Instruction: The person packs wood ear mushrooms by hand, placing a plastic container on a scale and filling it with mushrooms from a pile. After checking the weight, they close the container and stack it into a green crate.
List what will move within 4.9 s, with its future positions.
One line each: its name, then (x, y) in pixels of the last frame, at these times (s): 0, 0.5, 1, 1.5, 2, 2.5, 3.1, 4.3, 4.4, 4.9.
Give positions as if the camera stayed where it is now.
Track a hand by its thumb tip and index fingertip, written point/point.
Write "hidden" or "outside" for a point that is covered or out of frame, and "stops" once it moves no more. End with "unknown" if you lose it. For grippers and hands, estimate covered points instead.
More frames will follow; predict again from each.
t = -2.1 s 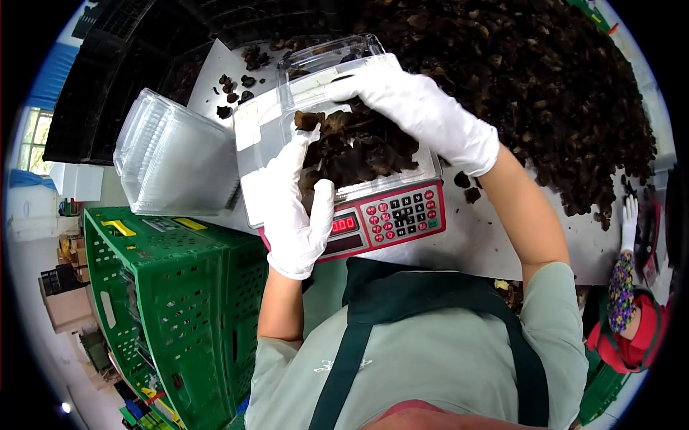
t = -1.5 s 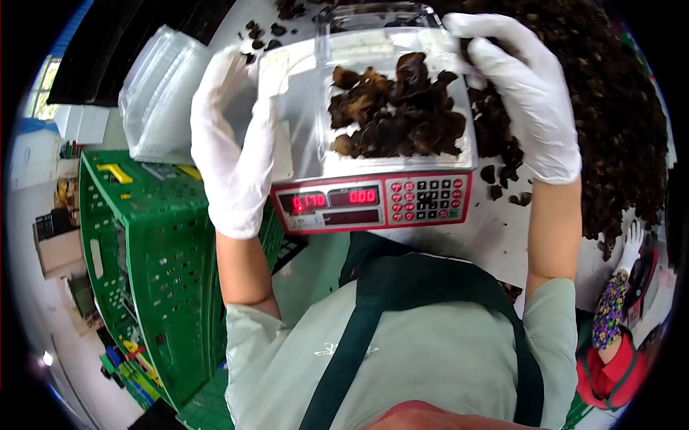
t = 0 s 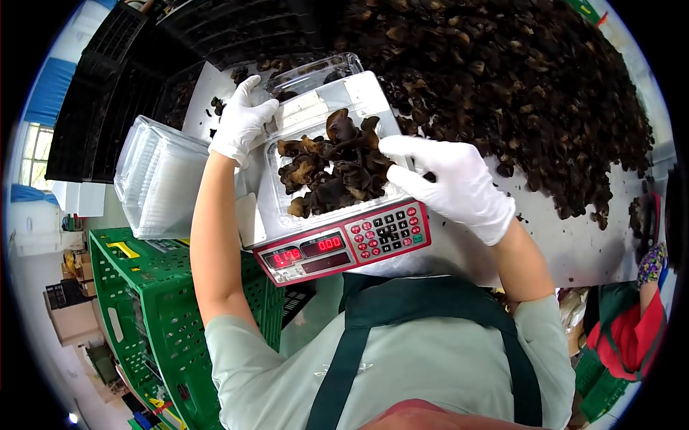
clear plastic clamshell container: (326, 148) (322, 141) (321, 145) (321, 145) (321, 145) (321, 145) (337, 138) (333, 163) (332, 153) (321, 154)
wood ear mushroom piece: hidden (384, 149) (544, 261) hidden hidden hidden hidden hidden hidden hidden
wood ear mushroom piece: hidden hidden hidden hidden hidden hidden hidden (441, 158) (443, 156) (341, 135)
left hand: (276, 97)/(257, 78) (250, 105)/(234, 86) (248, 120)/(232, 92) (228, 144)/(213, 112) (227, 163)/(206, 133) (228, 137)/(211, 109) (261, 93)/(237, 69) (273, 196)/(247, 153) (254, 178)/(237, 140) (232, 146)/(233, 118)
right hand: (395, 164)/(388, 147) (388, 148)/(395, 149) (553, 255)/(556, 265) (519, 192)/(512, 181) (454, 178)/(460, 171) (297, 175)/(273, 159) (444, 171)/(437, 144) (459, 147)/(446, 132) (460, 139)/(456, 132) (357, 139)/(348, 133)

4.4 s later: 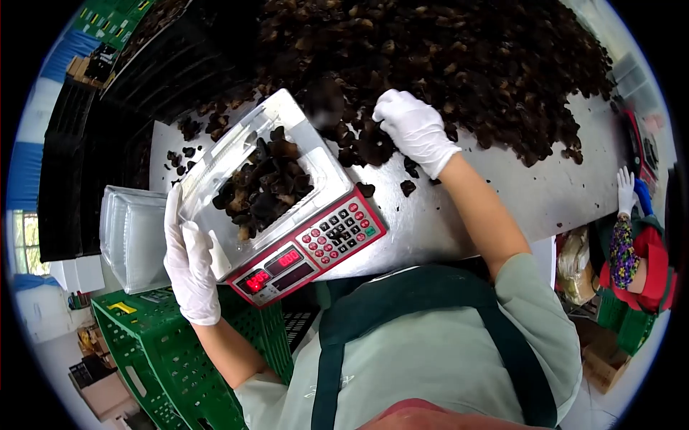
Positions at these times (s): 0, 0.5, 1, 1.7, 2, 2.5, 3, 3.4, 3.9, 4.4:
clear plastic clamshell container: (253, 177) (246, 181) (268, 179) (241, 305) (172, 404) hidden hidden hidden hidden hidden
clear plastic clamshell container: hidden hidden hidden hidden hidden hidden hidden (102, 209) (248, 184) (257, 182)
handful of wood ear mushrooms: (267, 185) (267, 185) (259, 181) (234, 332) (170, 402) hidden hidden hidden hidden hidden
wood ear mushroom piece: (375, 144) (249, 160) hidden hidden hidden hidden hidden hidden hidden hidden
left hand: (188, 218)/(175, 191) (168, 198)/(169, 173) (233, 246)/(218, 211) (185, 408)/(155, 348) outside/(151, 425) outside/(187, 428) (131, 255)/(125, 255) (121, 244)/(120, 235) (286, 235)/(279, 217) (239, 233)/(224, 207)
right hand: (386, 123)/(380, 117) (262, 159)/(255, 157) (300, 166)/(302, 142) (231, 321)/(214, 222) (188, 351)/(161, 303) (336, 181)/(320, 159) (473, 178)/(468, 162) (371, 159)/(355, 111) (386, 126)/(374, 97) (412, 46)/(396, 51)

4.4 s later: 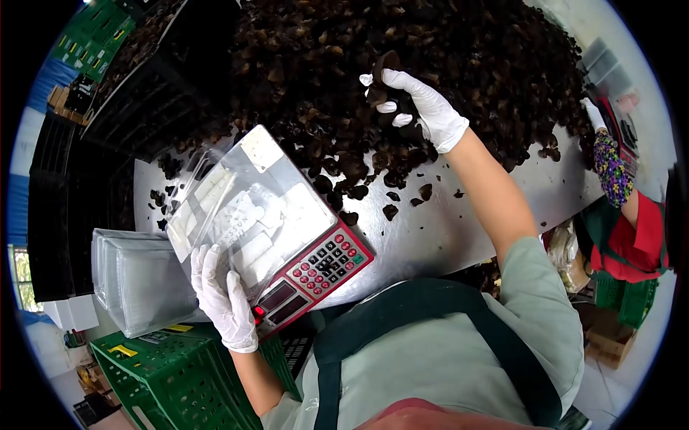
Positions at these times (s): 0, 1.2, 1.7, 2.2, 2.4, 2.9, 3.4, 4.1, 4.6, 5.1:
clear plastic clamshell container: (242, 220) (252, 214) (251, 214) (249, 218) (233, 196) (247, 216) stops
handful of wood ear mushrooms: (388, 91) (259, 232) stops
handful of wood ear mushrooms: hidden hidden (319, 145) (291, 116) (227, 260) (257, 225) (257, 225) hidden hidden hidden
wood ear mushroom piece: hidden hidden hidden hidden hidden hidden hidden hidden (262, 178) (299, 157)
left hand: (231, 274)/(214, 249) (241, 267)/(203, 237) (243, 264)/(209, 235) (219, 270)/(183, 240) (224, 272)/(180, 242) (249, 260)/(223, 217) (176, 299)/(146, 281) (195, 293)/(167, 273) (198, 294)/(170, 275) (189, 283)/(154, 258)
right hand: (383, 73)/(368, 78) (342, 167)/(331, 148) (325, 144)/(318, 132) (267, 139)/(248, 122) (227, 262)/(195, 230) (335, 78)/(323, 46) (362, 69)/(353, 57) (249, 246)/(223, 199) (239, 141)/(233, 177) (292, 124)/(261, 144)

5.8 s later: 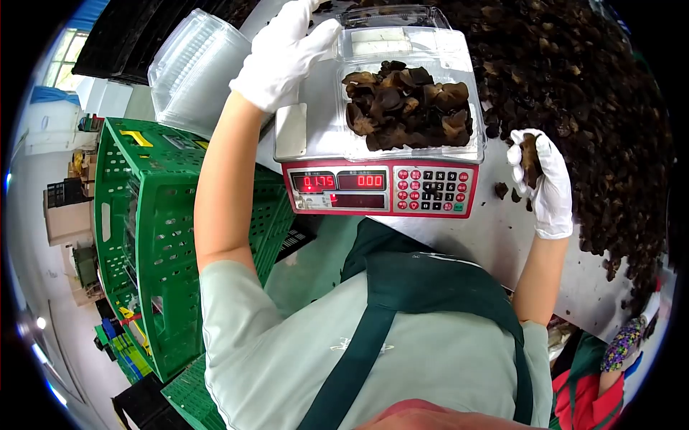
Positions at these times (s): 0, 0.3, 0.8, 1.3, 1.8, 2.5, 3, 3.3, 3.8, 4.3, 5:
clear plastic clamshell container: (404, 88) (396, 91) (389, 84) (391, 80) (393, 83) (399, 95) (403, 92) (403, 92) (402, 116) (413, 134) (376, 221)
handful of wood ear mushrooms: (409, 110) (409, 110) (409, 110) (409, 110) (409, 110) (409, 110) (409, 110) (409, 110) (401, 113) (417, 136) (358, 243)
wood ear mushroom piece: (530, 159) (539, 184) (504, 198) (487, 142) hidden hidden hidden hidden (499, 173) (495, 218) (467, 273)
left hand: (333, 27)/outside (347, 28)/(334, 2) (333, 9)/outside (321, 13)/outside (322, 9)/outside (303, 20)/(288, 0) (310, 23)/(301, 1) (334, 34)/(314, 8) (340, 167)/(360, 127) (361, 184)/(328, 123) (224, 286)/(256, 181)
right hand: (542, 137)/(515, 135) (555, 176)/(535, 160) (497, 197)/(500, 185) (491, 137)/(494, 134) (453, 56)/(453, 45) (476, 116)/(476, 99) (485, 110)/(490, 107) (496, 107)/(498, 99) (476, 128)/(473, 155) (484, 183)/(480, 198) (443, 249)/(461, 248)

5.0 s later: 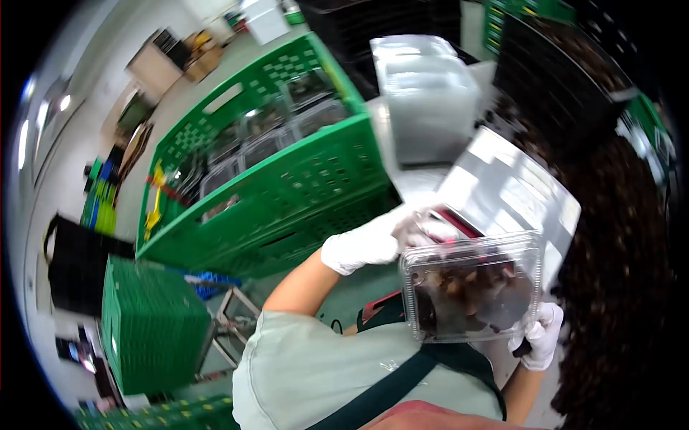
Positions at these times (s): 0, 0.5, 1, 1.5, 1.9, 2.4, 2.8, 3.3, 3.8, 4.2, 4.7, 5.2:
clear plastic clamshell container: (472, 288) (180, 150) hidden hidden hidden hidden hidden hidden hidden hidden hidden hidden
clear plastic clamshell container: hidden hidden hidden hidden (548, 115) (561, 242) (541, 228) (550, 241) (550, 218) (549, 228) (521, 226) (556, 239)
handful of wood ear mushrooms: (469, 292) (176, 149) hidden hidden hidden hidden hidden hidden hidden hidden hidden hidden
wood ear mushroom piece: (522, 347) (517, 300) (526, 330) (505, 353) hidden hidden hidden hidden hidden hidden hidden hidden
handful of wood ear mushrooms: hidden hidden hidden hidden hidden hidden (613, 303) (600, 293) (515, 231) (533, 242) stops
left hand: (405, 250)/(448, 203) (147, 162)/(150, 142) (233, 94)/(235, 79) (438, 93)/(429, 79) (513, 164)/(525, 152) (523, 276)/(550, 269) (497, 220)/(518, 211) (513, 241)/(534, 222) (524, 258)/(534, 195) (524, 258)/(534, 197) (556, 186)/(569, 181) (535, 230)/(557, 225)
right hand: (527, 321)/(521, 333) (518, 263)/(506, 270) (536, 301)/(522, 305) (518, 334)/(506, 331) (593, 332)/(610, 327) (593, 303)/(612, 291) (619, 310)/(623, 306) (620, 287)/(619, 274) (532, 246)/(543, 211) (605, 308)/(626, 302) (610, 329)/(607, 332) (580, 300)/(592, 288)

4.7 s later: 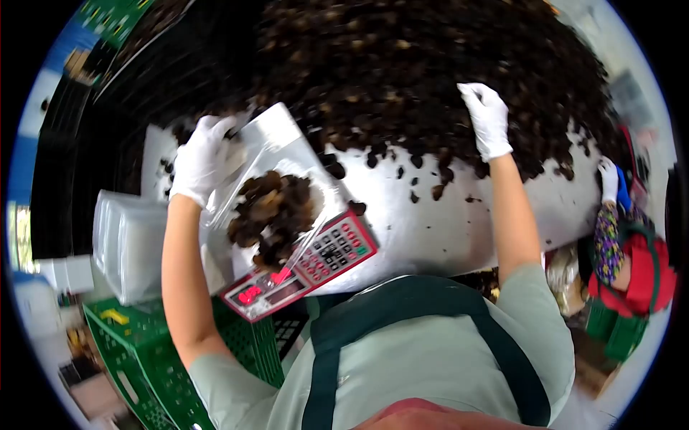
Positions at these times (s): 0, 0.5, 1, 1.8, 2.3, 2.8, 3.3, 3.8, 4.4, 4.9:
clear plastic clamshell container: (264, 204) (269, 193) (269, 195) (233, 205) (241, 208) (245, 211) (270, 183) (264, 187) stops
large brown wood ear mushroom piece: hidden hidden hidden hidden hidden hidden (388, 144) (313, 165) (199, 195) (194, 211)
left hand: (232, 145)/(234, 122) (245, 228)/(242, 202) (232, 243)/(239, 211) (229, 260)/(193, 225) (213, 257)/(172, 228) (221, 253)/(208, 241) (247, 241)/(243, 228) (307, 194)/(297, 158) (190, 213)/(183, 196) (190, 231)/(180, 191)
right hand: (462, 88)/(466, 90) (400, 124)/(395, 100) (439, 78)/(426, 74) (244, 265)/(226, 237) (318, 35)/(275, 70) (432, 104)/(426, 109) (365, 90)/(349, 112) (312, 70)/(275, 97) (428, 86)/(409, 96) (309, 78)/(301, 114)

